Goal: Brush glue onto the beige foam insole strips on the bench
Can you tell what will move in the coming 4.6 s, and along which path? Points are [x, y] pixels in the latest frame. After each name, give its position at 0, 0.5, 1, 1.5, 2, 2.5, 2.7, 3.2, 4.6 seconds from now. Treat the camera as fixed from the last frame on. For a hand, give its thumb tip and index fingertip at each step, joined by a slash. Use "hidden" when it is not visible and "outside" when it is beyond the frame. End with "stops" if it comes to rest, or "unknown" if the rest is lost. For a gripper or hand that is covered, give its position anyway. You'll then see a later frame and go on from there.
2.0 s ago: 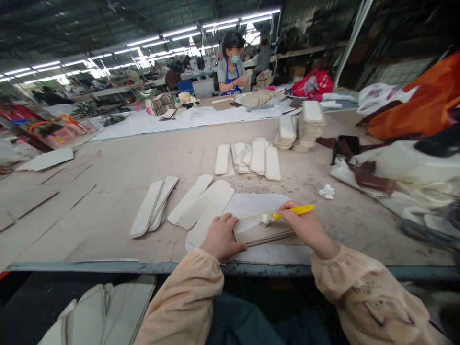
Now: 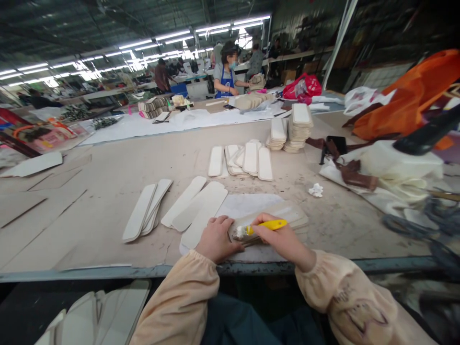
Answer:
yellow-handled glue brush: [260, 227] [267, 225] [262, 224] [312, 205] [299, 214] [302, 217] [327, 205] [315, 206] [267, 225]
right hand: [255, 228]/[255, 231] [265, 223]/[264, 226] [258, 221]/[257, 224] [307, 204]/[304, 206] [289, 212]/[287, 214] [295, 215]/[293, 218] [315, 204]/[311, 206] [306, 203]/[303, 205] [260, 223]/[258, 225]

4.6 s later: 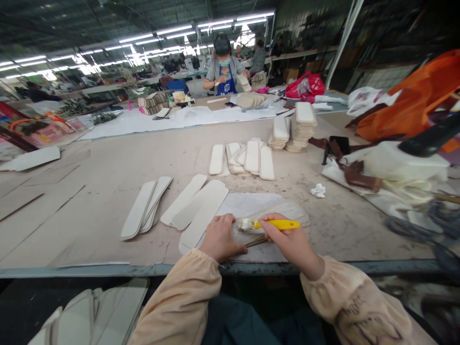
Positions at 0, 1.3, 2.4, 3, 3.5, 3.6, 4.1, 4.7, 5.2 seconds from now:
yellow-handled glue brush: [269, 225] [339, 200] [336, 201] [326, 194] [321, 198] [320, 198] [313, 201] [317, 200] [310, 203]
white rounded insole strip: [205, 217] [205, 217] [206, 204] [272, 209] [275, 209] [274, 210] [271, 215] [269, 219] [267, 221]
left hand: [245, 252]/[236, 223] [244, 250]/[236, 223] [207, 221]/[206, 220] [245, 211]/[246, 217] [243, 221]/[238, 214] [243, 222]/[235, 216] [240, 228]/[232, 221] stops
right hand: [262, 222]/[259, 225] [329, 194]/[327, 196] [326, 194]/[325, 195] [309, 200]/[318, 194] [299, 199]/[312, 198] [298, 199]/[313, 198] [294, 203]/[306, 200] [300, 202]/[309, 199] [299, 207]/[304, 203]

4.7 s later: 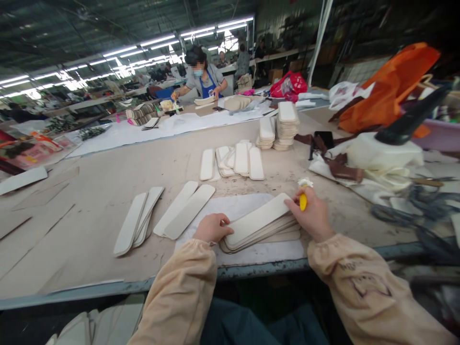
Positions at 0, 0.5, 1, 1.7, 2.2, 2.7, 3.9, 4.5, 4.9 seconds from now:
yellow-handled glue brush: [303, 196] [298, 200] [299, 202] [295, 205] [312, 193] [321, 182] [318, 186] stops
white rounded insole strip: [258, 220] [257, 223] [257, 224] [257, 223] [262, 216] [280, 236] [289, 234] [292, 240] [292, 239]
beige foam insole strip: hidden hidden hidden hidden [266, 221] [285, 237] [292, 236] [296, 242] [296, 241]
left hand: [232, 231]/[229, 227] [230, 231]/[228, 226] [230, 232]/[230, 225] [228, 231]/[228, 226] [231, 233]/[233, 225] [276, 247]/[285, 257] [286, 263]/[297, 253] [293, 275]/[303, 269] [293, 273]/[304, 267]
right hand: [288, 200]/[295, 197] [288, 205]/[292, 200] [290, 206]/[294, 199] [285, 208]/[290, 203] [292, 197]/[304, 191] [297, 185]/[315, 182] [298, 185]/[312, 184] stops

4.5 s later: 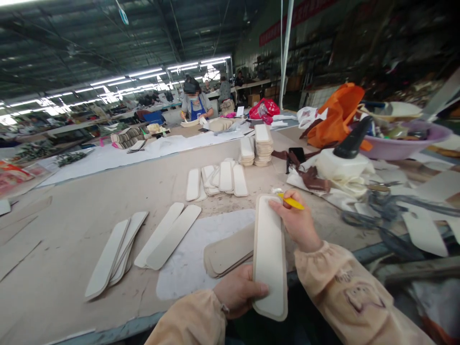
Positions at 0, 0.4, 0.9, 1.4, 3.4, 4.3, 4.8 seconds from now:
yellow-handled glue brush: [290, 200] [290, 200] [287, 201] hidden [416, 179] [379, 178] [387, 183]
left hand: [273, 293]/[285, 284] [273, 291]/[285, 283] [269, 277]/[276, 270] [262, 274]/[268, 261] [218, 273]/[217, 242] [217, 266]/[216, 240] [217, 267]/[216, 240]

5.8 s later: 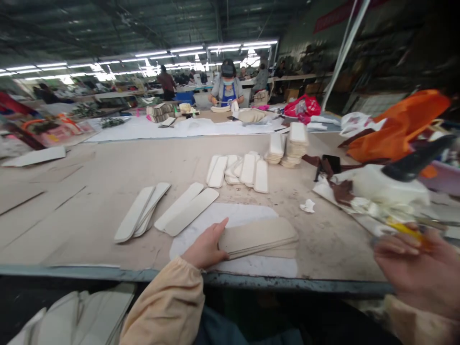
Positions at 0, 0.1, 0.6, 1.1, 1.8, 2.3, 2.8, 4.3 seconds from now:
yellow-handled glue brush: [404, 230] [359, 229] [257, 236] [248, 235] [297, 225] [288, 230] [252, 243] [287, 227]
left hand: [225, 256]/[227, 220] [226, 257]/[226, 217] [230, 260]/[223, 211] [230, 257]/[222, 210] [227, 254]/[224, 211] stops
right hand: [401, 222]/[391, 236] [362, 221]/[354, 229] [254, 229]/[250, 233] [244, 229]/[242, 235] [292, 218]/[287, 223] [286, 223]/[279, 227] [250, 234]/[246, 241] [284, 221]/[279, 224]

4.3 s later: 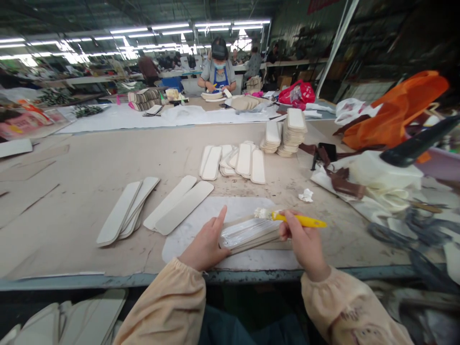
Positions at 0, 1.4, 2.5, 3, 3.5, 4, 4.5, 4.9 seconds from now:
yellow-handled glue brush: [290, 218] [316, 217] [323, 215] [323, 214] [324, 211] [312, 210] [309, 209] [301, 212]
white rounded insole strip: [170, 201] [170, 201] [170, 201] [170, 200] [168, 186] [266, 213] [261, 218] [257, 224]
left hand: [227, 250]/[225, 206] [226, 250]/[225, 208] [197, 224]/[190, 205] [181, 225]/[178, 214] [143, 205]/[149, 206] [234, 216]/[236, 222] [224, 225]/[222, 213] [224, 232]/[219, 223]
right hand: [288, 212]/[281, 216] [311, 208]/[305, 212] [313, 209]/[307, 210] [318, 208]/[310, 208] [321, 208]/[314, 204] [294, 211]/[305, 202] [286, 212]/[304, 205] [281, 216]/[295, 210]

